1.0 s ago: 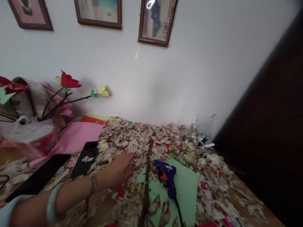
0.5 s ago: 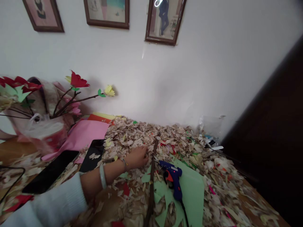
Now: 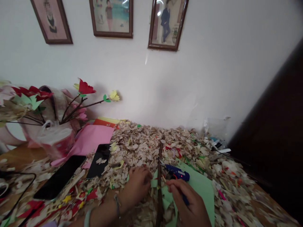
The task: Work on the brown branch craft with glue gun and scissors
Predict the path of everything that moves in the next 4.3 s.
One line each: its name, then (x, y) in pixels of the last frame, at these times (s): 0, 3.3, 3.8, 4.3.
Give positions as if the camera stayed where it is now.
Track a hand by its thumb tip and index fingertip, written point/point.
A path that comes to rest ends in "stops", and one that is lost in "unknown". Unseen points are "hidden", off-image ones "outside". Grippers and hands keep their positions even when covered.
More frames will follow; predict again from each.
left hand: (148, 182)/(153, 181) (138, 164)/(137, 167) (149, 181)/(152, 173) (151, 180)/(152, 182)

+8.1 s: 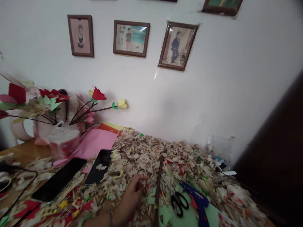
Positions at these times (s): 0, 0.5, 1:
left hand: (144, 189)/(147, 180) (149, 193)/(153, 183) (150, 187)/(153, 184)

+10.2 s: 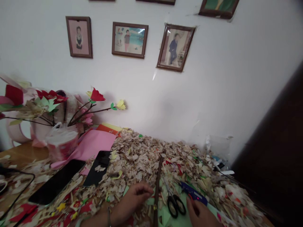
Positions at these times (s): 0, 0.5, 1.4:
blue hot glue gun: (196, 196) (195, 198) (185, 190)
left hand: (152, 194)/(153, 194) (151, 198)/(151, 197) (149, 191)/(146, 189)
right hand: (187, 199)/(187, 210) (191, 202)/(195, 209) (182, 205)/(183, 197)

